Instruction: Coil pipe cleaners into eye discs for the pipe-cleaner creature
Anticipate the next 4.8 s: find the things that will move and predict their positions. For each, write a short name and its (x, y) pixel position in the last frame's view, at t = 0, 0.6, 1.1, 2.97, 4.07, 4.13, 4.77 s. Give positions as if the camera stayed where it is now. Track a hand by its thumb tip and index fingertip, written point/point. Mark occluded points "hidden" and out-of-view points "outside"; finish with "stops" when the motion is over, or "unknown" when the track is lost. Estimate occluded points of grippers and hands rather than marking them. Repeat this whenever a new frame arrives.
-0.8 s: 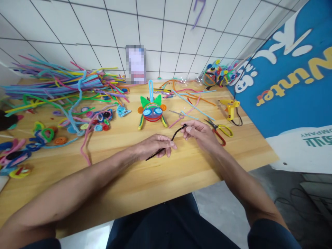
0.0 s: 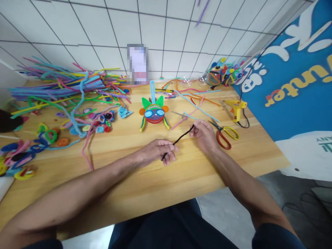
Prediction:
black pipe cleaner: (179, 139) (160, 147) (113, 138) stops
purple pipe cleaner: hidden hidden hidden outside (86, 130) (103, 140) (132, 149)
bundle of colorful pipe cleaners: (67, 84) (67, 84) (61, 89) (63, 100) (77, 93) (79, 94) (83, 74)
left hand: (179, 149)/(178, 152) (138, 151)/(136, 155) (82, 90)/(87, 85) (95, 88)/(98, 85) (98, 96)/(95, 87) (96, 94)/(96, 87) (118, 84)/(117, 77)
right hand: (193, 122)/(194, 127) (179, 139)/(180, 138) (171, 147)/(172, 148) (5, 73)/(16, 78) (114, 42)/(128, 48) (128, 70)/(139, 74) (134, 130)/(143, 135)

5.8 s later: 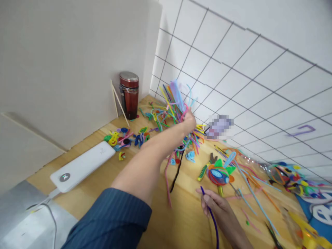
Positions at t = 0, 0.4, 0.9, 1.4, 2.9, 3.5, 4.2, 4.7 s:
black pipe cleaner: (178, 171) (178, 171) (178, 171) (182, 171) (224, 216) (246, 228) (240, 221) (241, 225)
purple pipe cleaner: (215, 225) (227, 242) (199, 158) (153, 143) (165, 144) stops
bundle of colorful pipe cleaners: (182, 112) (171, 109) (172, 113) stops
pink pipe cleaner: (167, 177) (167, 177) (167, 177) (167, 177) (177, 160) (178, 164) stops
left hand: (198, 127)/(199, 120) (178, 117)/(177, 108) (182, 96)/(177, 95) (173, 124)/(169, 124) (192, 140)/(191, 138) (247, 239)/(236, 235) (242, 221)/(233, 218) (247, 228)/(236, 225)
right hand: (203, 193)/(195, 195) (201, 198)/(196, 199) (233, 129)/(224, 129) (185, 166)/(185, 170) (227, 221)/(222, 217) (255, 232)/(246, 224) (241, 235)/(235, 234) (234, 225)/(230, 224)

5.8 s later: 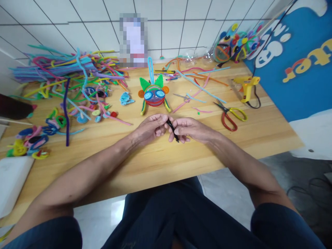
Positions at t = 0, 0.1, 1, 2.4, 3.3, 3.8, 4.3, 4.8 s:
black pipe cleaner: (173, 129) (173, 130) (169, 126) (163, 124) (174, 114) (167, 110) (169, 112) (172, 115)
red and yellow scissors: (229, 114) (229, 114) (229, 114) (228, 113) (222, 126) (187, 123) (191, 124) (189, 125)
right hand: (173, 134)/(172, 133) (174, 134)/(172, 134) (173, 138)/(168, 136) (231, 124)/(230, 119) (220, 132)/(209, 121) (192, 118)/(177, 127) (194, 121)/(179, 128) (193, 122)/(178, 129)

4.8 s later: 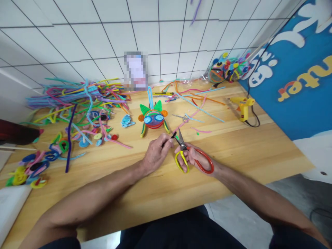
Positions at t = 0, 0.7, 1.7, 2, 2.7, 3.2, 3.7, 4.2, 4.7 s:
black pipe cleaner: (171, 138) (178, 144) (176, 150) (174, 142) (177, 145) (182, 138) (184, 138) (183, 135) (183, 135)
short black pipe cleaner piece: hidden hidden hidden (181, 147) (185, 137) stops
red and yellow scissors: (187, 152) (197, 150) (226, 126) stops
left hand: (171, 140)/(171, 146) (175, 148)/(174, 154) (179, 150)/(178, 153) (176, 145)/(177, 149) (179, 148)/(176, 154) (179, 145)/(176, 151) (183, 151)/(176, 155) (178, 143)/(176, 147) (181, 150)/(177, 151)
right hand: (191, 149)/(177, 153) (203, 136)/(191, 146) (174, 143)/(176, 145) (181, 133)/(182, 130) (177, 145)/(178, 144) (185, 131)/(186, 134) (182, 136)/(184, 137) (179, 139)/(183, 141) (178, 141)/(181, 142)

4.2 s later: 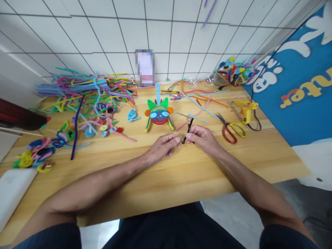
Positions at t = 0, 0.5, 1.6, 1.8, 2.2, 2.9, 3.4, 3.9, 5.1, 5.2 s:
black pipe cleaner: (188, 131) (188, 132) (181, 138) (179, 137) (180, 141) (202, 137) (184, 140) (178, 131) (167, 130) (169, 128)
left hand: (183, 139)/(180, 144) (185, 145)/(180, 147) (178, 140)/(175, 142) (177, 136)/(174, 139) (179, 142)/(177, 144) (180, 139)/(172, 145) (178, 139)/(176, 142) (172, 124)/(172, 131) (165, 115)/(163, 124) (165, 113)/(166, 123)
right hand: (185, 135)/(187, 138) (183, 136)/(185, 138) (182, 138)/(184, 141) (181, 138)/(182, 141) (183, 141)/(185, 144) (204, 135)/(205, 138) (186, 137)/(186, 141) (181, 133)/(183, 136) (167, 125)/(172, 129) (168, 126)/(172, 130)

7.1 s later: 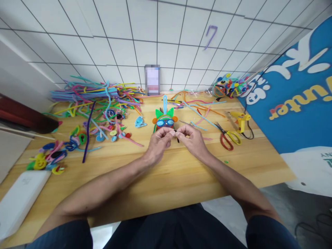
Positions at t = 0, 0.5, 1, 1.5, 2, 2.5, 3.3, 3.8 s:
left hand: (175, 131)/(174, 133) (177, 133)/(176, 136) (177, 134)/(176, 136) (176, 130)/(174, 135) (178, 134)/(175, 137) (177, 136)/(177, 138) (177, 136)/(176, 138) (178, 138)/(177, 139)

